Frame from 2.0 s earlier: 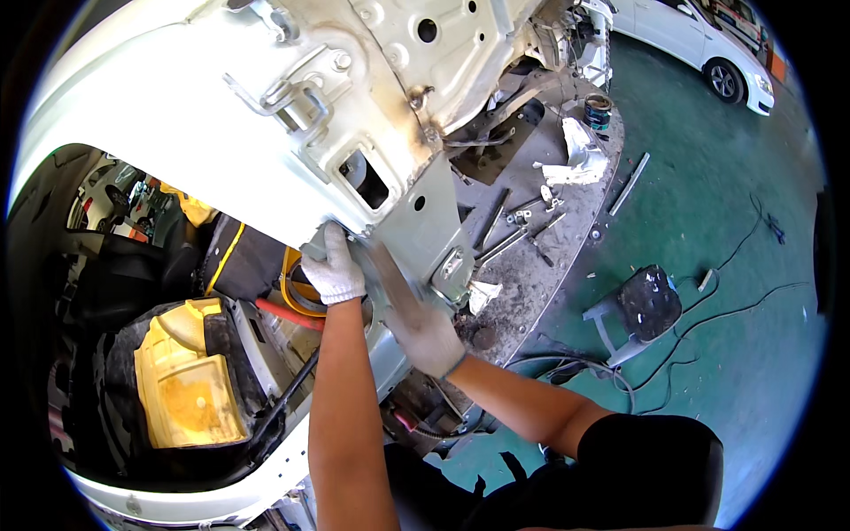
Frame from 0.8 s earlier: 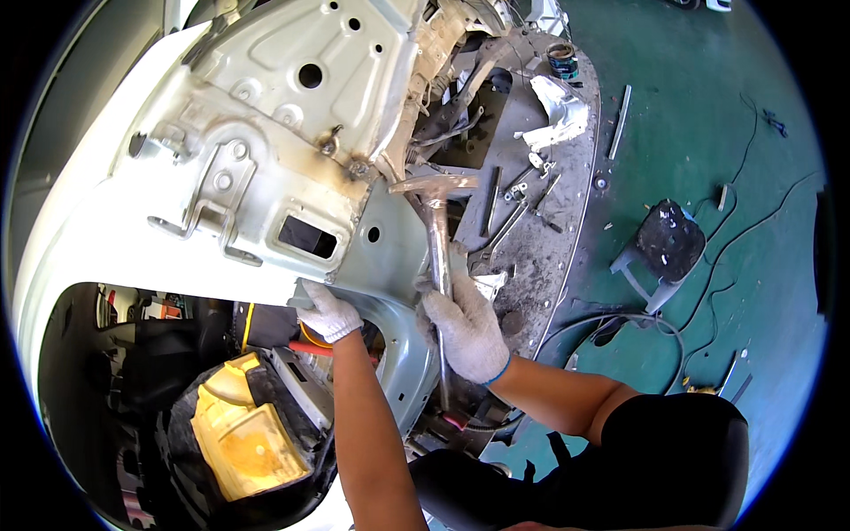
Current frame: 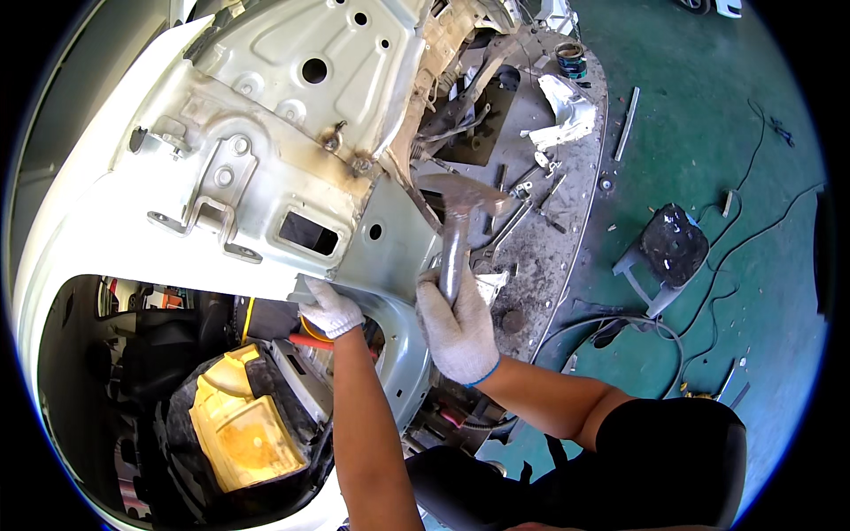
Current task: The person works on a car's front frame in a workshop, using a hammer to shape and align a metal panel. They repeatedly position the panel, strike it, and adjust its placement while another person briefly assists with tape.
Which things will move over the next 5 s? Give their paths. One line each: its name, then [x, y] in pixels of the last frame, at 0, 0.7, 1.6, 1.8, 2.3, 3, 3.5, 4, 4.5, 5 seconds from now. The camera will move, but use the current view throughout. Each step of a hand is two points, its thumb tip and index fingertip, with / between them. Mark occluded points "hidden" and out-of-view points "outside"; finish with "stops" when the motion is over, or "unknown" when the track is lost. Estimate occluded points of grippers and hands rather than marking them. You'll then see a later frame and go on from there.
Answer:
metal hammer: [454, 246] [419, 248] [427, 231] [422, 231] [497, 329] [702, 434] [643, 412] [679, 433] [656, 403] [669, 385]
left hand: [302, 275]/[304, 274] [304, 272]/[306, 271] [304, 278]/[301, 276] [308, 280]/[298, 273] [312, 285]/[286, 275] [315, 290]/[289, 279] [329, 220]/[336, 213] [313, 223]/[318, 228] [314, 230]/[321, 250] [346, 222]/[339, 232]
right hand: [419, 284]/[423, 284] [409, 292]/[414, 290] [410, 269]/[419, 273] [415, 265]/[424, 272] [480, 354]/[488, 362] [693, 455]/[696, 448] [638, 419]/[639, 425] [671, 458]/[675, 447] [651, 407]/[650, 414] [669, 411]/[667, 400]

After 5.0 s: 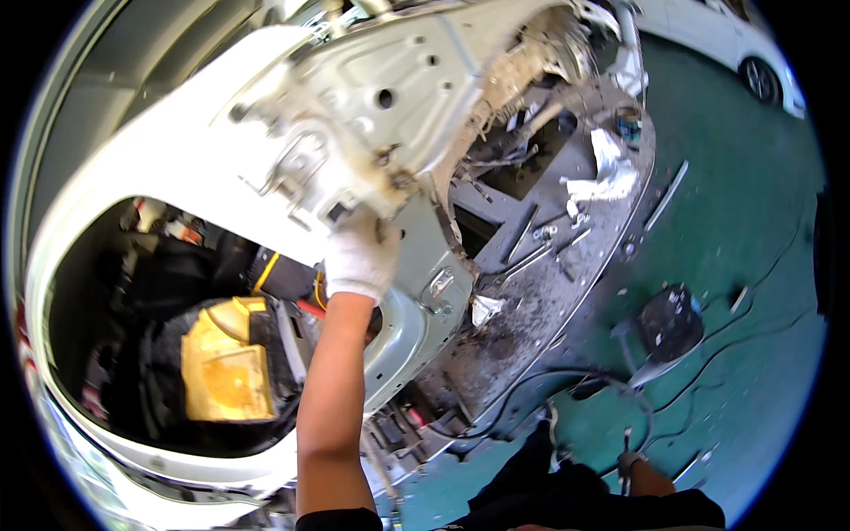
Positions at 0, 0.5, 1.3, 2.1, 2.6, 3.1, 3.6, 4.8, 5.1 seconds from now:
metal hammer: [627, 454] hidden hidden [602, 367] [599, 366] [587, 322] [587, 309] [593, 316] [585, 322]
left hand: [381, 220]/[373, 226] [374, 313]/[362, 302] [409, 300]/[397, 297] [397, 307]/[385, 301] [372, 268]/[301, 266] [354, 268]/[301, 269] [329, 283]/[310, 276] [328, 288]/[308, 271] [326, 301]/[317, 291]
right hand: [619, 478]/[621, 468] [648, 421]/[654, 414] [630, 425]/[635, 422] [599, 385]/[603, 391] [597, 381]/[601, 388] [596, 332]/[600, 333] [603, 319]/[601, 311] [612, 329]/[607, 320] [605, 326]/[597, 315]

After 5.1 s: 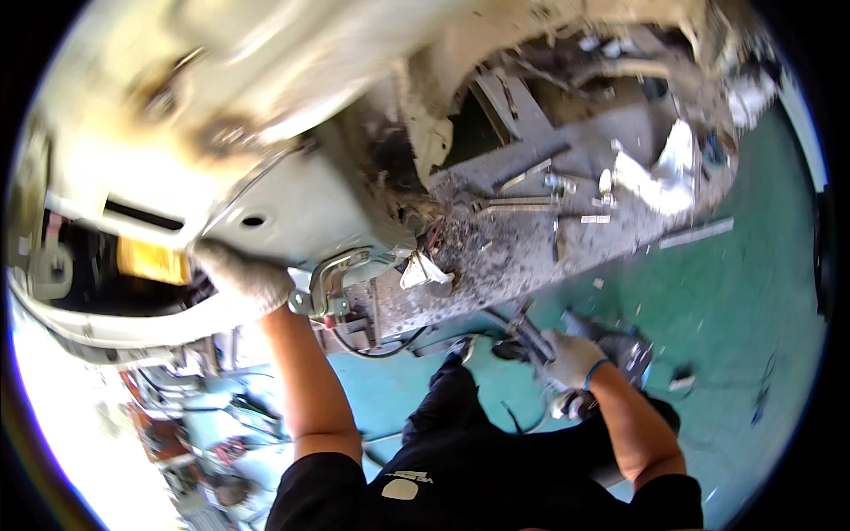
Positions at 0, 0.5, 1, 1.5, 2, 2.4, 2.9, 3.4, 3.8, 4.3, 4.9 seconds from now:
metal hammer: [534, 340] [589, 314] [592, 283] [560, 304] [547, 300] [541, 294] stops
left hand: [182, 252]/[201, 202] [198, 206]/[204, 175] [204, 210]/[198, 198] [237, 240]/[240, 250] [231, 248]/[232, 262] [229, 253]/[230, 265] [230, 255]/[228, 266] [231, 257]/[232, 267] [232, 257]/[235, 268] [239, 255]/[237, 267] [240, 257]/[240, 267]
right hand: [549, 364]/[551, 341] [599, 327]/[596, 308] [596, 294]/[589, 278] [567, 315]/[557, 304] [553, 309]/[544, 296] [551, 307]/[544, 293] [558, 304]/[554, 291] stops

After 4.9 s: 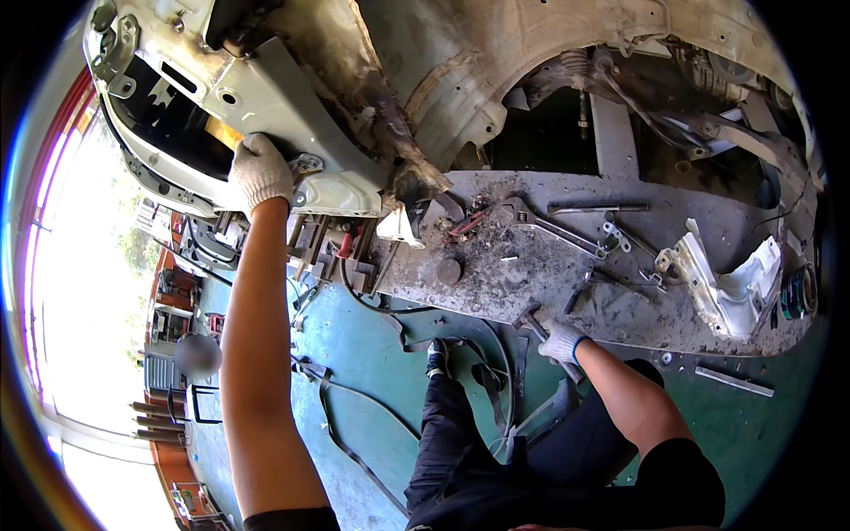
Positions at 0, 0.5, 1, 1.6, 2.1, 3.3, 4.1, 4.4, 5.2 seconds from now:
metal hammer: [543, 335] [540, 335] [541, 334] [542, 334] [542, 334] [389, 287] [372, 210] [402, 243] [390, 214]
left hand: [251, 134]/[257, 147] [249, 135]/[256, 148] [249, 133]/[256, 146] [249, 134]/[256, 146] [251, 135]/[258, 147] [345, 156]/[354, 147] [340, 153]/[352, 137] [342, 156]/[354, 140] [340, 161]/[352, 141]
right hand: [543, 350]/[549, 341] [541, 350]/[547, 341] [543, 349]/[547, 341] [542, 349]/[546, 339] [542, 347]/[547, 340] [375, 273]/[371, 286] [353, 203]/[360, 211] [378, 218]/[386, 219] [372, 212]/[382, 219]

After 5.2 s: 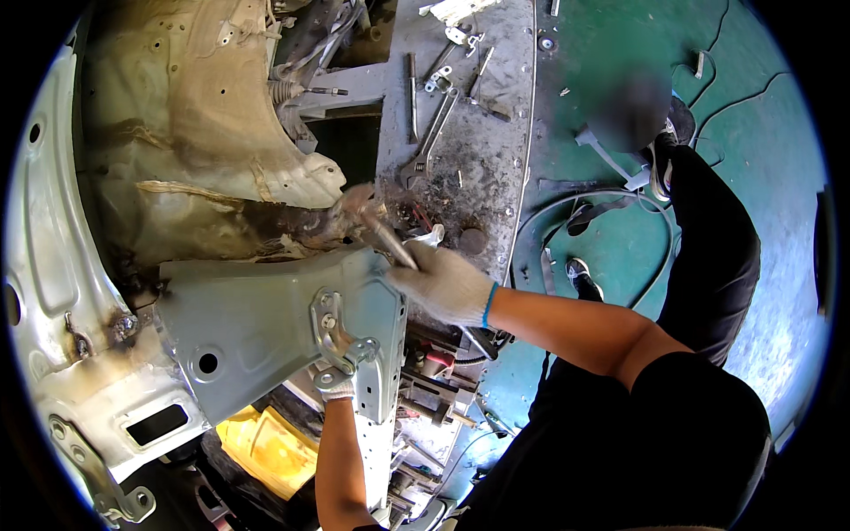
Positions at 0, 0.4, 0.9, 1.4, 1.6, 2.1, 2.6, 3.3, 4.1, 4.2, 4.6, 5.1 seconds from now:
metal hammer: [401, 255] [406, 261] [403, 253] [415, 196] [402, 260] [409, 238] [428, 251] [451, 225] [444, 261] [450, 238] [526, 163] [528, 58]
left hand: [343, 344]/[323, 327] [343, 343]/[322, 325] [345, 341]/[322, 322] [346, 343]/[321, 324] [346, 340]/[319, 321] [345, 337]/[317, 317] [342, 335]/[311, 314] [332, 344]/[307, 325] [324, 334]/[300, 315] [319, 333]/[295, 315] [279, 366]/[262, 340] [283, 393]/[287, 378]
right hand: [396, 271]/[406, 270] [400, 280]/[411, 273] [402, 269]/[413, 262] [411, 224]/[416, 221] [403, 277]/[408, 264] [403, 261]/[412, 251] [413, 259]/[429, 282] [439, 241]/[442, 268] [421, 262]/[432, 289] [429, 262]/[437, 276] [511, 174]/[522, 173] [520, 79]/[526, 74]

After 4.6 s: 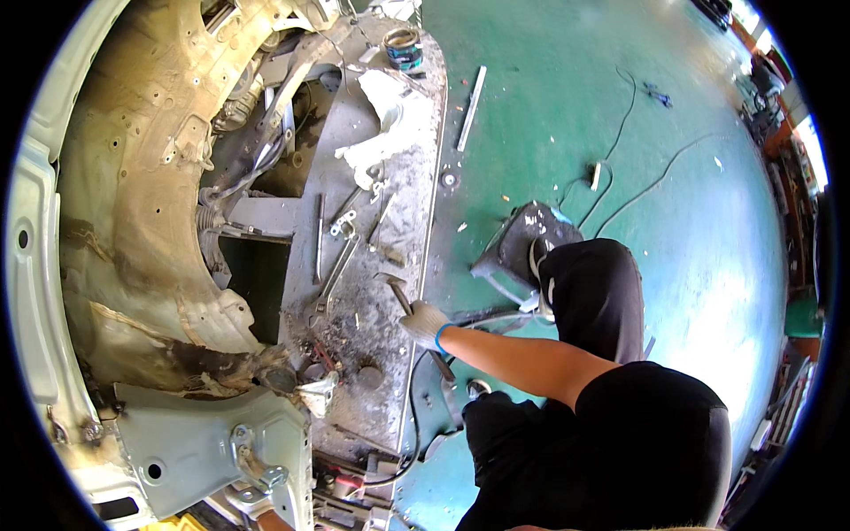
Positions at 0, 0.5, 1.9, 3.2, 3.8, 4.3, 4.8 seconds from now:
metal hammer: [412, 315] [425, 207] [423, 208] [423, 208] hidden hidden hidden
white curved cut-out body panel: [394, 129] [394, 129] [391, 117] [352, 258] [409, 326] [432, 332] [431, 341]
left hand: [203, 479]/[184, 453] [210, 501]/[210, 490] [224, 480]/[236, 494] [483, 350]/[445, 354] [521, 415]/[485, 424] [521, 422]/[494, 414] [507, 392]/[488, 373]
right hand: [402, 320]/[412, 317] [417, 223]/[424, 218] [390, 130]/[385, 134] [446, 301]/[409, 307] [416, 255]/[395, 268] [435, 275]/[425, 285] [451, 285]/[434, 296]

